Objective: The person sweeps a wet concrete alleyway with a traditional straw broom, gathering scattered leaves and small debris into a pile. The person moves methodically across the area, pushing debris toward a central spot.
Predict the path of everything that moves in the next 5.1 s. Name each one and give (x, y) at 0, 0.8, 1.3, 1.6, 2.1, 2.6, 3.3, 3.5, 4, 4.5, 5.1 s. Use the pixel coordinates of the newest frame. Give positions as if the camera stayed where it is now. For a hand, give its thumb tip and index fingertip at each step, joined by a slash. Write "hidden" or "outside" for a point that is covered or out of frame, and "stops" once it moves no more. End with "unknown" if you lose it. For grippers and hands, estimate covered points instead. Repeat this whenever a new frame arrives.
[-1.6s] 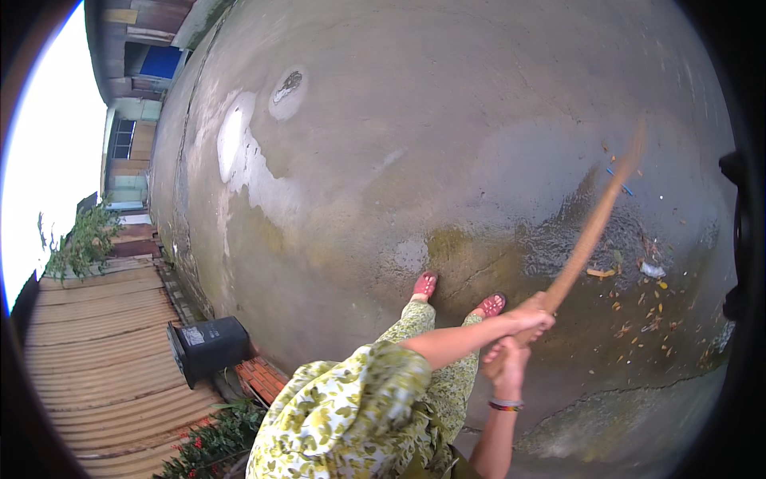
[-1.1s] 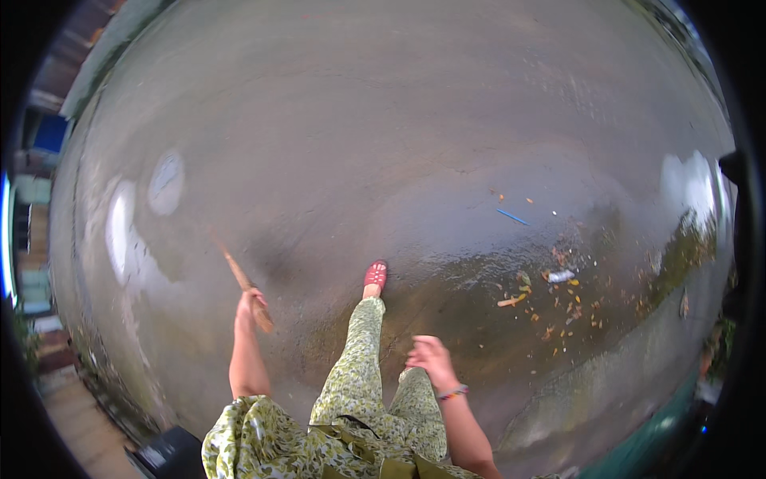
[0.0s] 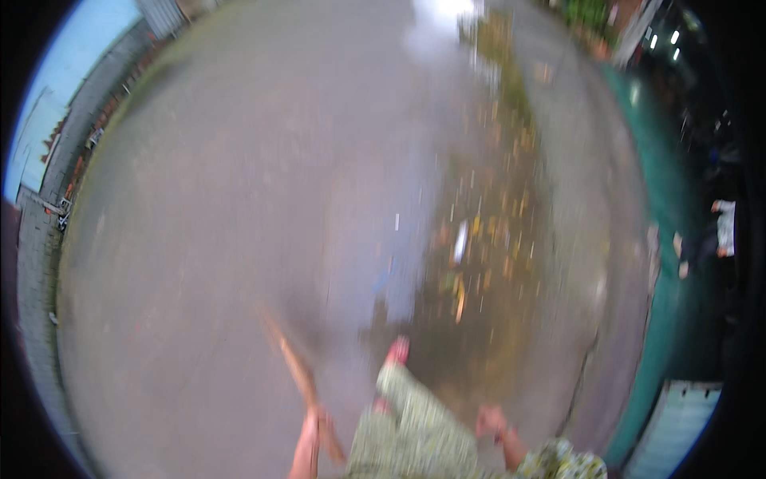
straw broom: (299, 374) (430, 239) (479, 315) (441, 294) (446, 221) (417, 255) (434, 195) (448, 178) (498, 257) (508, 173) (519, 242)
white plastic wrapper: (461, 242) (461, 242) (461, 242) (461, 242) (446, 144) (428, 130) stops
blue plastic straw: (383, 283) (423, 204) (465, 148) (465, 148) (488, 167) (419, 160) stops
yellow and brown fallen leaves: (485, 245) (485, 245) (485, 245) (485, 245) (494, 210) (494, 176) (494, 176) (494, 176) (494, 176) (497, 119) (451, 92)
left hand: (330, 417)/(325, 410) (437, 263)/(433, 264) (415, 342)/(423, 342) (387, 319)/(381, 317) (410, 274)/(409, 264) (359, 278)/(360, 275) (400, 235)/(400, 228) (420, 235)/(420, 218) (461, 271)/(457, 271) (482, 206)/(472, 206) (314, 92)/(315, 94)
right hand: (477, 419)/(475, 419) (452, 414)/(447, 414) (382, 318)/(378, 319) (377, 284)/(373, 284) (393, 270)/(391, 276) (332, 253)/(329, 255) (379, 220)/(377, 224) (395, 238)/(391, 244) (449, 240)/(446, 242) (471, 199)/(468, 203) (455, 231)/(454, 232)

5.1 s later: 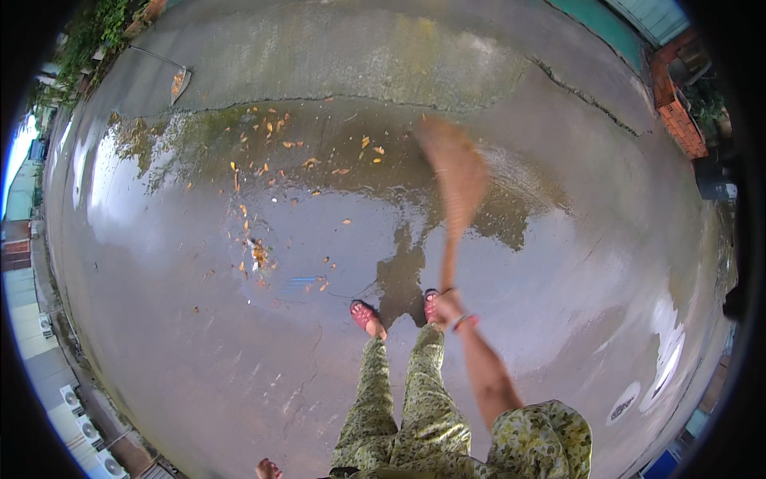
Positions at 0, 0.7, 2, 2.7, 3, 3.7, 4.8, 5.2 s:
straw broom: (456, 198) (476, 198) (312, 290) (314, 326) (371, 386) (205, 342) (270, 415) (158, 333)
white plastic wrapper: (255, 254) (255, 254) (255, 254) (255, 254) (255, 254) (169, 266) (153, 277) (153, 277)
blue plastic straw: (304, 280) (304, 280) (304, 280) (304, 280) (304, 280) (179, 263) (138, 295) (138, 295)
yellow and brown fallen leaves: (257, 198) (257, 198) (257, 198) (257, 198) (257, 198) (186, 245) (171, 245) (171, 245)
left hand: (277, 447)/(275, 441) (320, 424)/(320, 415) (346, 340)/(351, 343) (355, 377)/(348, 355) (396, 407)/(394, 406) (229, 393)/(228, 385) (284, 442)/(283, 439) (168, 363)/(173, 354)
right hand: (444, 302)/(446, 305) (483, 290)/(486, 288) (319, 382)/(322, 386) (337, 427)/(342, 431) (358, 437)/(362, 441) (218, 427)/(221, 434) (251, 452)/(252, 456) (152, 379)/(153, 382)

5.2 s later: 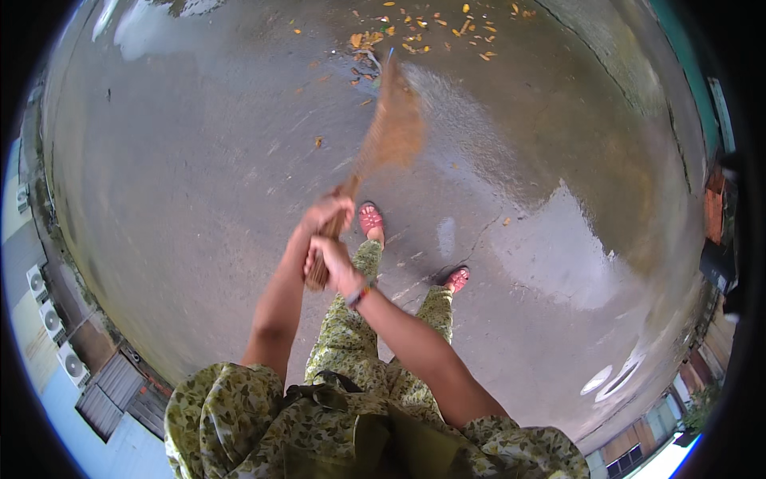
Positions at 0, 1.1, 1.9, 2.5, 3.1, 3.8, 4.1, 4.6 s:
straw broom: (377, 150) (474, 181) (442, 176) (329, 114) (265, 291) (303, 98) (337, 25) (488, 66)
white plastic wrapper: (372, 60) (372, 60) (372, 60) (313, 55) (179, 45) stops
blue plastic straw: (390, 56) (390, 56) (390, 56) (298, 47) (213, 45) stops
yellow and brown fallen leaves: (389, 42) (389, 42) (389, 42) (376, 32) (363, 28) (363, 28) (385, 11) (271, 45)
left hand: (361, 210)/(358, 196) (456, 284)/(443, 245) (443, 262)/(424, 230) (344, 168)/(339, 155) (307, 288)/(308, 292) (372, 100)/(370, 104) (387, 45)/(388, 50) (490, 128)/(483, 130)
right hand: (318, 243)/(322, 250) (419, 330)/(420, 337) (422, 314)/(422, 315) (312, 210)/(314, 216) (300, 317)/(305, 318) (383, 133)/(391, 133) (389, 53)/(399, 55) (439, 147)/(436, 152)

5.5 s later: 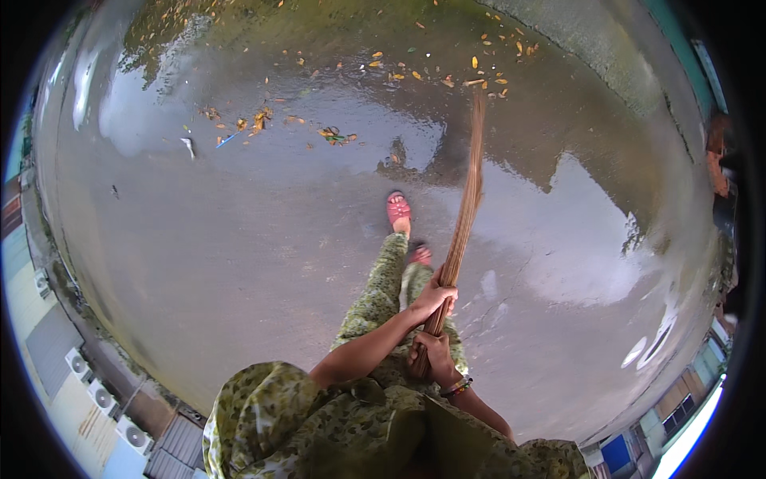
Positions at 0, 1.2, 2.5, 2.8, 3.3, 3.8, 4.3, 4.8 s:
straw broom: (463, 228) (343, 256) (281, 203) (361, 211) (350, 134) (484, 124) (394, 93) (555, 136)
left hand: (454, 293)/(448, 266) (334, 311)/(333, 305) (295, 273)/(280, 230) (367, 258)/(372, 244) (379, 222)/(363, 206) (457, 179)/(454, 183) (419, 180)/(394, 155) (538, 181)/(531, 174)
right hand: (413, 333)/(413, 338) (299, 342)/(299, 346) (257, 319)/(259, 325) (318, 285)/(318, 290) (359, 280)/(363, 290) (413, 205)/(412, 207) (410, 234)/(409, 226) (514, 171)/(515, 175)

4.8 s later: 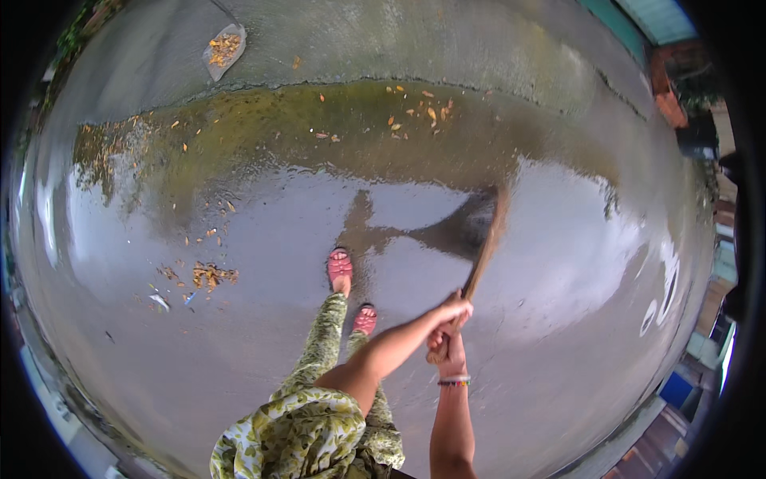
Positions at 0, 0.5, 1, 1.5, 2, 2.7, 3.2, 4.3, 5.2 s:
straw broom: (482, 257) (271, 227) (521, 185) (356, 162) (553, 155) (522, 153) (486, 133) (319, 125) (481, 59)
left hand: (472, 311)/(466, 300) (300, 300)/(301, 303) (316, 290)/(318, 277) (279, 409)/(282, 398) (259, 321)/(261, 305) (271, 310)/(273, 291) (270, 374)/(268, 363) (358, 187)/(357, 191) (525, 112)/(518, 113)
right hand: (440, 325)/(442, 329) (298, 351)/(303, 352) (483, 280)/(484, 288) (388, 287)/(395, 289) (526, 255)/(526, 254) (570, 293)/(566, 282) (473, 228)/(477, 230) (362, 225)/(367, 226) (551, 143)/(550, 144)

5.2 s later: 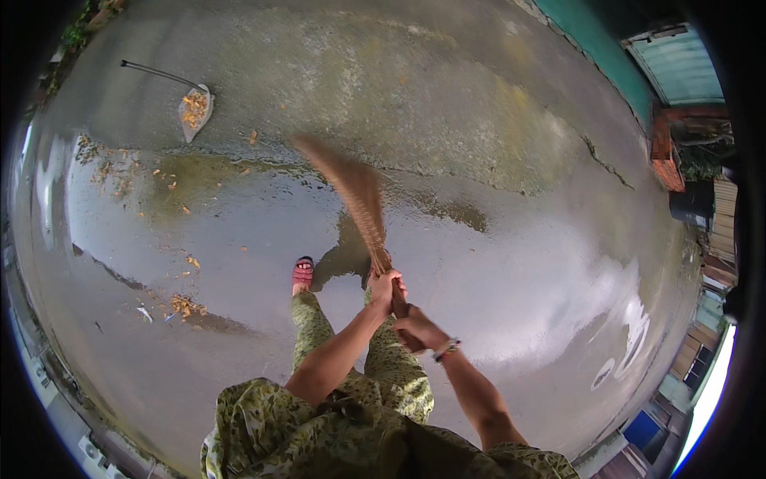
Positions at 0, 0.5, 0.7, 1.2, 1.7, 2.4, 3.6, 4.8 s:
straw broom: (365, 216) (471, 133) (395, 131) (217, 209) (224, 201) (201, 227) (125, 302) (145, 307)
left hand: (400, 272)/(393, 271) (487, 183)/(483, 185) (408, 177)/(404, 182) (275, 241)/(273, 240) (255, 265)/(256, 255) (233, 246)/(234, 234) (145, 314)/(142, 306) (167, 343)/(170, 326)
right hand: (392, 326)/(397, 321) (456, 218)/(457, 220) (377, 214)/(377, 217) (281, 286)/(284, 278) (243, 308)/(244, 311) (226, 289)/(230, 290) (145, 349)/(149, 355) (160, 371)/(161, 376)

